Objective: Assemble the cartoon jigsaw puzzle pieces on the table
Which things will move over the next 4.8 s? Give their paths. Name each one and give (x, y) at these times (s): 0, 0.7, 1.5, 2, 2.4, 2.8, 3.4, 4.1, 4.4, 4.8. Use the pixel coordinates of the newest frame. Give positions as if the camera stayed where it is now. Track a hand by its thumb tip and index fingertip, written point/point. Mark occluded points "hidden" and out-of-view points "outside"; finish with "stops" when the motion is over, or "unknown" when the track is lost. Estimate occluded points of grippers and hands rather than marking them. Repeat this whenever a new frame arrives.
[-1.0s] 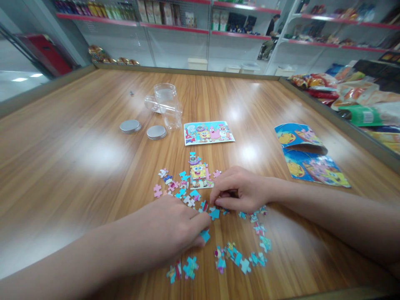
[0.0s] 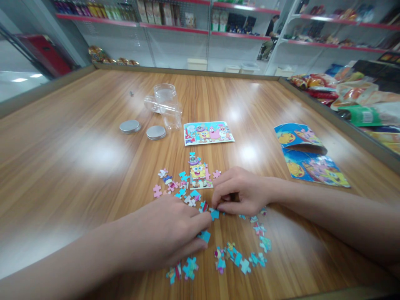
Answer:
plain blue puzzle piece: (205, 237) (199, 227) stops
left hand: (201, 240)/(194, 239) (198, 231)/(187, 230) (198, 231)/(192, 227) (198, 231)/(189, 228) (198, 233)/(190, 228) (196, 232)/(184, 235) (196, 227)/(184, 231) stops
right hand: (222, 209)/(217, 212) (221, 208)/(218, 211) (222, 223)/(211, 211) (219, 211)/(212, 210) (222, 213)/(214, 212) (222, 214)/(215, 213) (219, 210)/(213, 211) (219, 218)/(213, 211) (220, 215)/(215, 210) (221, 211)/(213, 210)

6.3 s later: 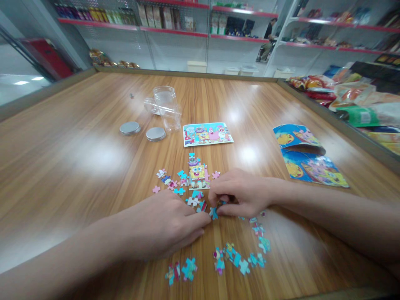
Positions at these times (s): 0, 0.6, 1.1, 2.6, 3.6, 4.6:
turquoise puzzle piece: (214, 213) (212, 212) (212, 211) (211, 206) stops
left hand: (200, 227)/(196, 232) (200, 227)/(196, 230) (199, 228)/(197, 229) (199, 225)/(203, 221) (198, 225)/(201, 220) (198, 227)/(192, 226)
right hand: (221, 213)/(216, 209) (220, 212)/(212, 209) (220, 211)/(211, 208) (218, 203)/(210, 205) stops

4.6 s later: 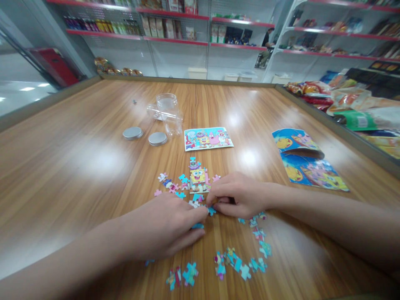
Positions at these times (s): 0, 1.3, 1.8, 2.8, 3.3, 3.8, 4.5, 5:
plain blue puzzle piece: (198, 226) (198, 226) (196, 243) stops

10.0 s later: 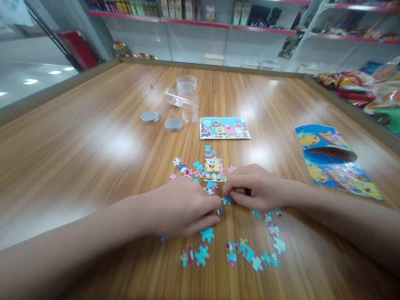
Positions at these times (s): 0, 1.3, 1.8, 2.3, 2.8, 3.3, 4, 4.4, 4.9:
left hand: (215, 217)/(203, 218) (214, 219)/(203, 219) (214, 218)/(202, 218) (215, 219)/(203, 218) (215, 220)/(206, 217) (214, 219)/(206, 216) (215, 208)/(204, 210) (206, 185)/(202, 184) (207, 184)/(210, 177)
right hand: (236, 194)/(228, 200) (236, 194)/(227, 199) (237, 194)/(228, 199) (236, 194)/(227, 199) (234, 194)/(227, 199) (233, 193)/(226, 198) (235, 192)/(229, 198) (231, 203)/(227, 196) (230, 206)/(229, 197)

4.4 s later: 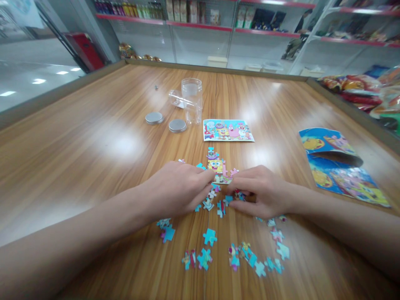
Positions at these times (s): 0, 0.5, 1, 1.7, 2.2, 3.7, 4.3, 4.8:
assembled SpongeBob puzzle section: (216, 167) (217, 167) (218, 170) (218, 173) stops
left hand: (209, 187)/(205, 186) (210, 186)/(213, 179) (213, 192)/(220, 184) (214, 195)/(218, 190) (191, 166)/(196, 163) (193, 177)/(194, 177) (204, 187)/(202, 181) (207, 179)/(208, 177)
right hand: (234, 206)/(230, 198) (233, 209)/(232, 200) (234, 208)/(229, 200) (237, 206)/(233, 204) (235, 202)/(228, 195) (236, 198)/(235, 201) (236, 183)/(234, 182) (232, 186)/(226, 184)

